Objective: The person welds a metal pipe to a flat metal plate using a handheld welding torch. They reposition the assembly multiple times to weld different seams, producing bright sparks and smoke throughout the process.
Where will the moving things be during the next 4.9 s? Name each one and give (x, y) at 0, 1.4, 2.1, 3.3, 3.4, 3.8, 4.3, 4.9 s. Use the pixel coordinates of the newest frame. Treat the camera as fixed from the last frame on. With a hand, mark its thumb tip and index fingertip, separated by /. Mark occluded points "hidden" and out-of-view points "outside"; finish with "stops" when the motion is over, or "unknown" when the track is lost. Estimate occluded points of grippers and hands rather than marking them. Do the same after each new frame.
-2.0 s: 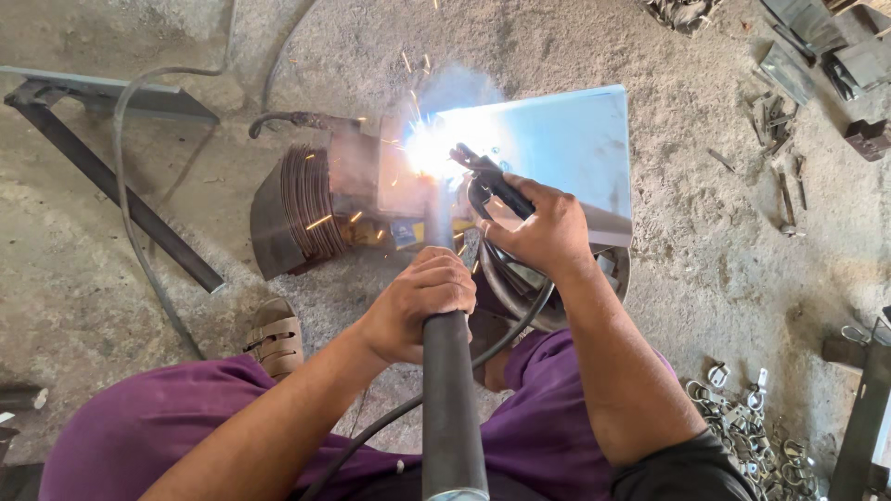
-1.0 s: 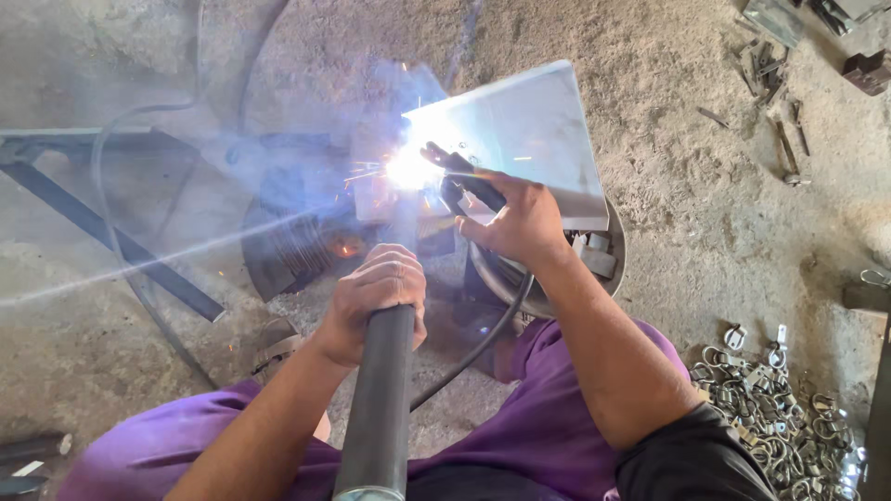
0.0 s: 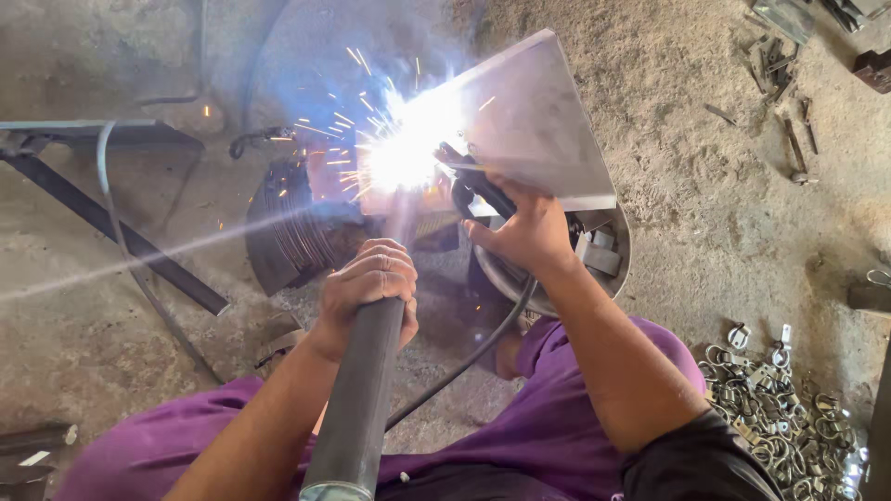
dark metal pipe with attached gray plate: (397, 227) (392, 223) (297, 172) (291, 177) stops
black welding torch with cable: (477, 182) (477, 189) (461, 176) stops
left hand: (413, 309)/(404, 295) (410, 292)/(398, 287) (222, 201)/(184, 177) (218, 206)/(187, 180) (218, 207)/(190, 180) (218, 206)/(186, 181) (212, 200)/(181, 180) (211, 203)/(180, 175)
right hand: (471, 226)/(491, 174) (468, 220)/(483, 170) (448, 222)/(474, 169) (441, 220)/(466, 168) stops

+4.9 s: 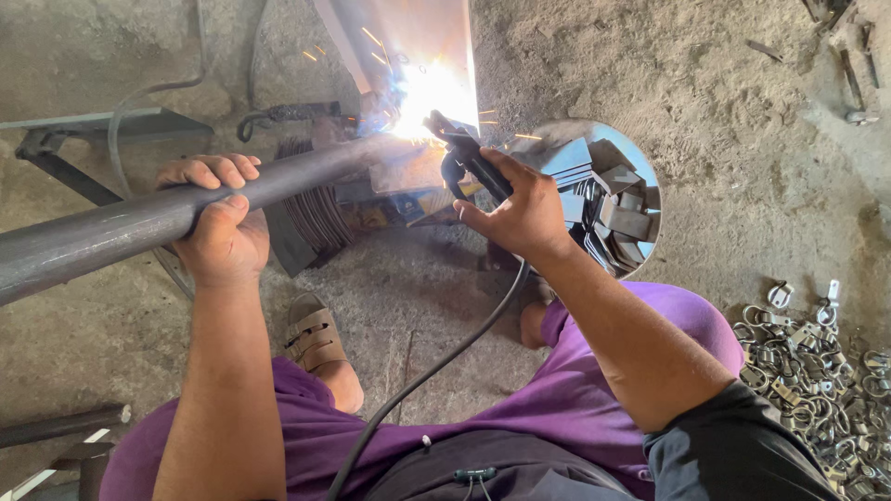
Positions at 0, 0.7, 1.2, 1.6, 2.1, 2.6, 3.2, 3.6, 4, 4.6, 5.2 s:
dark metal pipe with attached gray plate: (306, 170) (312, 169) (363, 169) (472, 189) (487, 177) (491, 182) (496, 194) (491, 190) (488, 189) (491, 192) (496, 193)
black welding torch with cable: (472, 159) (475, 160) (511, 124) (518, 132) (521, 137) (535, 133) (515, 143) (512, 138) (506, 129) (512, 143) (520, 146)
left hand: (235, 206)/(204, 181) (246, 203)/(212, 179) (347, 199)/(321, 183) (554, 279)/(569, 254) (569, 293)/(573, 283) (569, 295)/(566, 286) (567, 289)/(567, 284) (568, 295)/(565, 285) stops
right hand: (458, 206)/(479, 148) (464, 208)/(488, 149) (494, 171)/(527, 116) (516, 184)/(529, 120) (520, 186)/(535, 128) (529, 170)/(553, 130) (505, 183)/(522, 124) (502, 182)/(521, 124) (505, 176)/(520, 121) (506, 185)/(522, 128) (509, 186)/(529, 130)

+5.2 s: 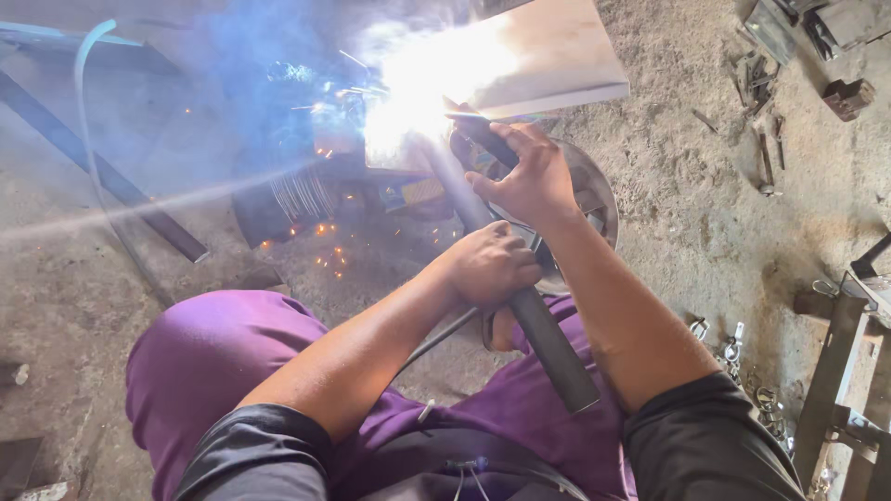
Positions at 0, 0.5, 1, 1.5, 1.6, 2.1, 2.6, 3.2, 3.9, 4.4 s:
dark metal pipe with attached gray plate: (457, 185) (455, 186) (444, 179) (283, 119) (270, 108) (263, 118) (241, 118) (196, 101) (216, 105) (230, 91)
black welding torch with cable: (486, 141) (483, 141) (477, 129) (460, 154) (450, 157) (441, 157) (440, 162) (439, 161) (427, 163) (429, 161)
left hand: (513, 293)/(522, 283) (510, 289)/(512, 279) (495, 283)/(504, 269) (214, 71)/(173, 25) (116, 34)/outside (10, 29)/outside outside outside outside outside
right hand: (471, 179)/(496, 126) (470, 180)/(492, 128) (466, 172)/(494, 122) (448, 186)/(473, 144) (436, 196)/(464, 149) (426, 200)/(449, 148) (435, 211)/(454, 155) (432, 204)/(454, 153) (422, 210)/(444, 158) (417, 205)/(441, 154)

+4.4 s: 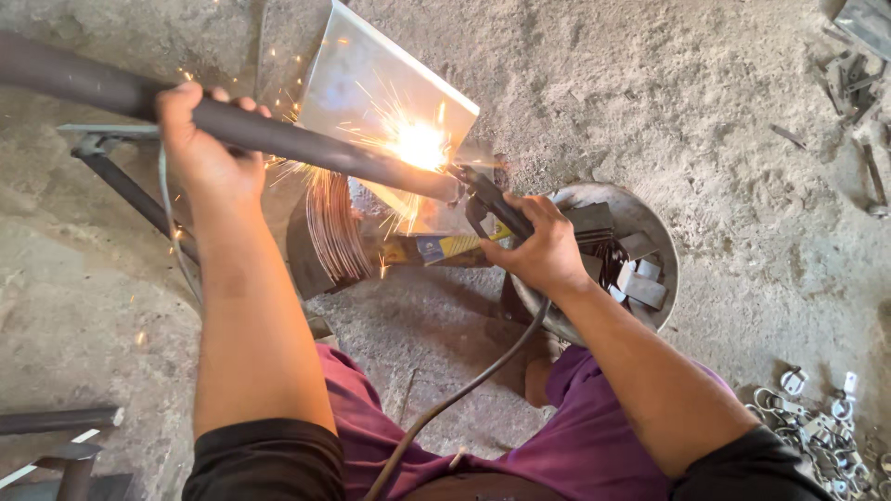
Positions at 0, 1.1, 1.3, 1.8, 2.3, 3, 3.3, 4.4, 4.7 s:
dark metal pipe with attached gray plate: (331, 154) (540, 172) (460, 212) (451, 198) (461, 188) (440, 180) (436, 181) (419, 166) (410, 164)
black welding torch with cable: (496, 203) (731, 195) (654, 193) (504, 156) (491, 159) (480, 162) (480, 167) (470, 169) (470, 165)
left hand: (189, 91)/(197, 92) (475, 181)/(505, 171) (477, 187)/(469, 194) (450, 200)/(481, 171) (448, 185)/(482, 142) (452, 166)/(460, 125) (453, 175)/(456, 128) (442, 165)/(444, 117) (439, 164)/(437, 119)
right hand: (485, 244)/(507, 196) (757, 185)/(729, 190) (663, 185)/(652, 189) (480, 171)/(516, 156) (466, 172)/(497, 154) (452, 188)/(491, 165) (455, 188)/(486, 167) (439, 194)/(468, 176) (438, 191)/(477, 168)

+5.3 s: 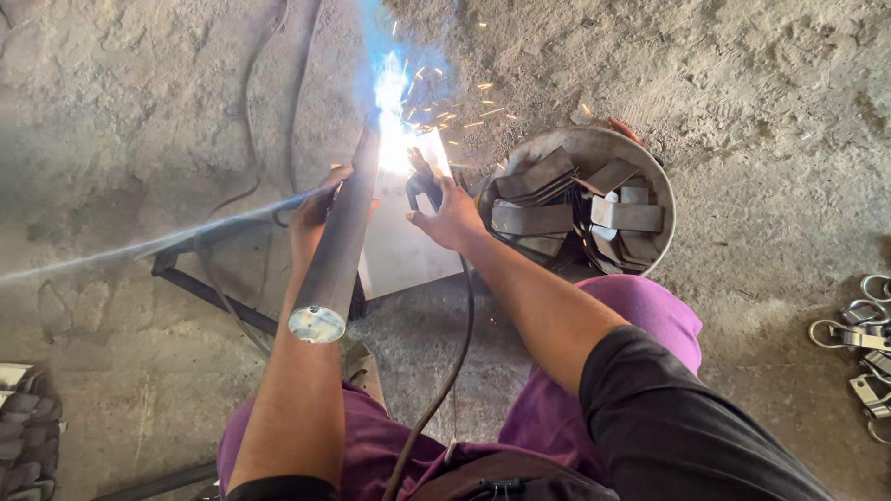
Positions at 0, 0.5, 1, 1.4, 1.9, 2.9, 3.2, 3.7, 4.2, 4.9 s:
dark metal pipe with attached gray plate: (349, 220) (350, 219) (342, 220) (343, 224) (327, 230) (352, 191) (324, 190) (326, 187) (357, 182) (368, 171)
black welding torch with cable: (426, 182) (428, 182) (427, 184) (430, 182) (425, 188) (452, 195) (447, 198) (450, 181) (457, 181) (457, 172)
left hand: (370, 209)/(349, 174) (372, 208)/(356, 173) (378, 209)/(363, 181) (369, 200)/(364, 176) (367, 202)/(365, 179) (373, 212)/(358, 180) (361, 192)/(343, 164) (359, 199)/(341, 172) (377, 202)/(364, 176) (377, 198)/(362, 175)
right hand: (409, 217)/(439, 181) (411, 219)/(440, 179) (412, 221)/(436, 187) (417, 217)/(423, 176) (416, 219)/(429, 181) (468, 202)/(466, 170) (464, 217)/(451, 187) (459, 194)/(458, 172) (467, 195)/(456, 178) (466, 193)/(466, 168)

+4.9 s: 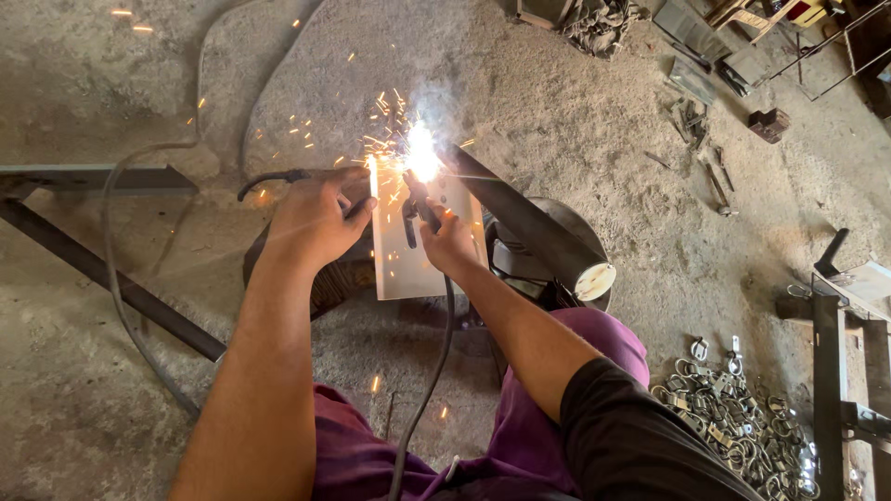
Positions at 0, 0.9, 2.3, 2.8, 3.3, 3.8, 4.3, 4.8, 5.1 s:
dark metal pipe with attached gray plate: (489, 196) (493, 202) (491, 233) (543, 251) (543, 251) (543, 251) (543, 251) (543, 251) (528, 238)
black welding torch with cable: (420, 203) (420, 216) (455, 218) (410, 203) (394, 201) (390, 202) (390, 204) (430, 180) (459, 164)
left hand: (372, 204)/(359, 174) (368, 205)/(358, 174) (359, 200)/(352, 167) (334, 217)/(328, 188) (328, 218)/(320, 188) (326, 216)/(322, 186) (326, 215)/(321, 184) (344, 213)/(350, 189) (346, 222)/(391, 171)
right hand: (425, 226)/(428, 203) (422, 228)/(417, 205) (438, 224)/(438, 213) (408, 221)/(405, 219) (396, 224)/(404, 210) (391, 220)/(398, 208) (391, 221)/(403, 206) (395, 216)/(395, 203) (453, 188)/(445, 187)

